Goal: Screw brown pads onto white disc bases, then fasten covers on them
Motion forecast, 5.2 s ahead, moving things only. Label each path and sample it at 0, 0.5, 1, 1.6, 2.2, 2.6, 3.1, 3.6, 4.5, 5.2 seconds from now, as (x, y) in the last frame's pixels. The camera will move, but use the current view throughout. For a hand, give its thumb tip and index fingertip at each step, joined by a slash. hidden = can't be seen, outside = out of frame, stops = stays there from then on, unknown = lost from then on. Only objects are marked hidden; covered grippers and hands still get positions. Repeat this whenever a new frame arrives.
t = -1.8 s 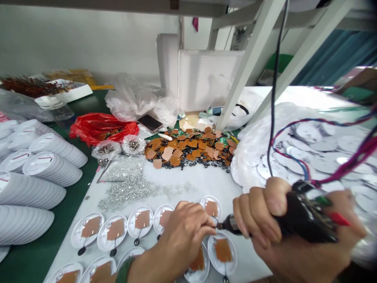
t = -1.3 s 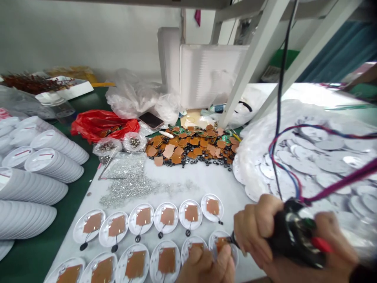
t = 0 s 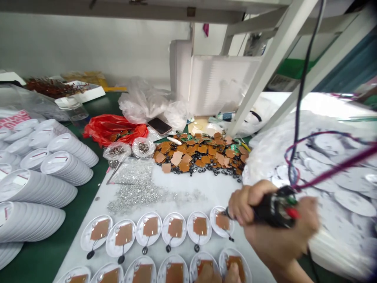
black electric screwdriver: (268, 210) (255, 191) (274, 193) (282, 202) (278, 203) (264, 198) (254, 199) (233, 181) (276, 191) (282, 206)
right hand: (320, 199)/(259, 210) (293, 172)/(247, 189) (320, 168)/(272, 192) (335, 182)/(280, 205) (312, 178)/(269, 204) (284, 179)/(252, 198) (269, 181)/(244, 201) (258, 164)/(228, 179) (316, 167)/(270, 190) (317, 182)/(272, 208)

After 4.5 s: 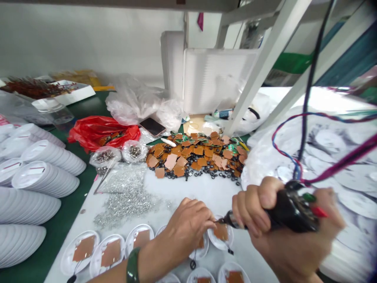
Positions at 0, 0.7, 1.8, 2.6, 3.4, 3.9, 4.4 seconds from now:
black electric screwdriver: (281, 211) (290, 231) (245, 195) (251, 203) (257, 203) (277, 215) (283, 218)
left hand: (215, 222)/(211, 228) (223, 238)/(224, 240) unknown
right hand: (331, 181)/(274, 210) (333, 201)/(277, 232) (284, 179)/(238, 194) (296, 182)/(240, 202) (309, 181)/(249, 203) (342, 187)/(269, 212) (348, 189)/(276, 217)

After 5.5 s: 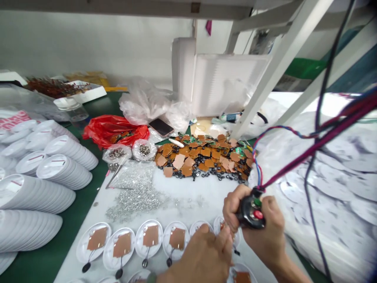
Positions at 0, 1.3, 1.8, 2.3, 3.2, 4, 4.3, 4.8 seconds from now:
black electric screwdriver: (249, 211) (245, 205) (255, 223) (259, 224) (240, 217) (262, 225) (265, 225) (230, 217)
left hand: (230, 258)/(230, 234) (204, 222)/(201, 227) (217, 241)/(204, 238) (216, 245)/(206, 243) (210, 254)/(207, 241) (210, 238)/(208, 245) (207, 238)/(213, 247) (207, 242)/(207, 242)
right hand: (258, 190)/(232, 214) (278, 179)/(237, 206) (294, 194)/(248, 227) (298, 195)/(252, 230) (263, 195)/(229, 220) (300, 194)/(253, 228) (298, 190)/(257, 229) (246, 196)/(217, 220)

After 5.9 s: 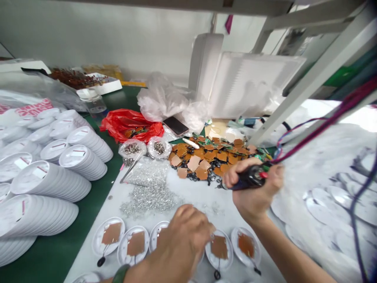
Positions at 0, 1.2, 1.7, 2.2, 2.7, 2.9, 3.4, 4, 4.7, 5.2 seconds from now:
black electric screwdriver: (247, 178) (302, 221) (307, 228) (269, 228) (253, 237) (276, 220) (245, 186) (266, 217) (255, 236) (224, 235)
left hand: (211, 232)/(216, 234) (219, 229)/(220, 233) (222, 233)/(218, 236) (222, 261)/(222, 255) (219, 260)/(216, 257) (219, 259)/(217, 255) (216, 245)/(212, 248) (204, 232)/(199, 233) (200, 243)/(196, 248) (194, 248)/(195, 250)
right hand: (284, 163)/(242, 174) (366, 191)/(298, 221) outside/(303, 227) (298, 206)/(256, 229) (279, 220)/(240, 242) (316, 198)/(258, 214) (283, 168)/(239, 180) (311, 184)/(261, 215) (306, 203)/(250, 241) (248, 210)/(212, 238)

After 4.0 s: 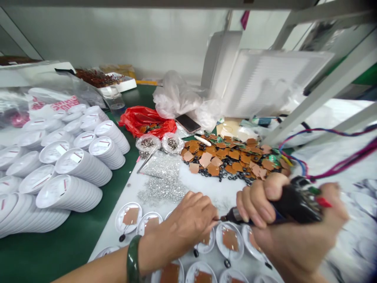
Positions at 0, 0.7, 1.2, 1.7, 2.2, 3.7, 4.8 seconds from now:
black electric screwdriver: (284, 205) (274, 219) (242, 218) (246, 225) (236, 170) (301, 190) (244, 177)
left hand: (216, 223)/(211, 223) (211, 232)/(208, 237) (205, 237)/(206, 239) (205, 237)/(205, 238) (205, 239)/(208, 236) (215, 181)/(219, 181) (195, 194)/(198, 201)
right hand: (332, 176)/(279, 202) (326, 192)/(269, 222) (267, 198)/(230, 221) (277, 207)/(234, 229) (260, 157)/(232, 165) (359, 174)/(287, 184) (273, 156)/(239, 173)

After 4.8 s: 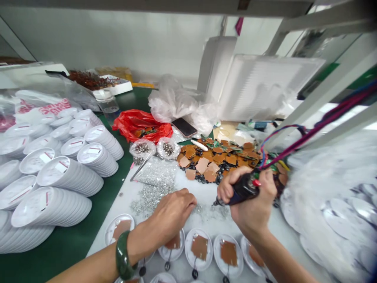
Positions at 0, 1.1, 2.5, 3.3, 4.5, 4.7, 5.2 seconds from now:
black electric screwdriver: (243, 189) (275, 216) (240, 245) hidden (265, 245) (257, 242) (258, 253)
left hand: (192, 203)/(195, 211) (202, 226)/(205, 234) (197, 252)/(202, 255) (200, 256)/(201, 251) (198, 241)/(197, 244) (204, 248)/(201, 251) (202, 252)/(198, 258)
right hand: (273, 168)/(238, 184) (334, 187)/(268, 212) (260, 223)/(224, 248) unknown

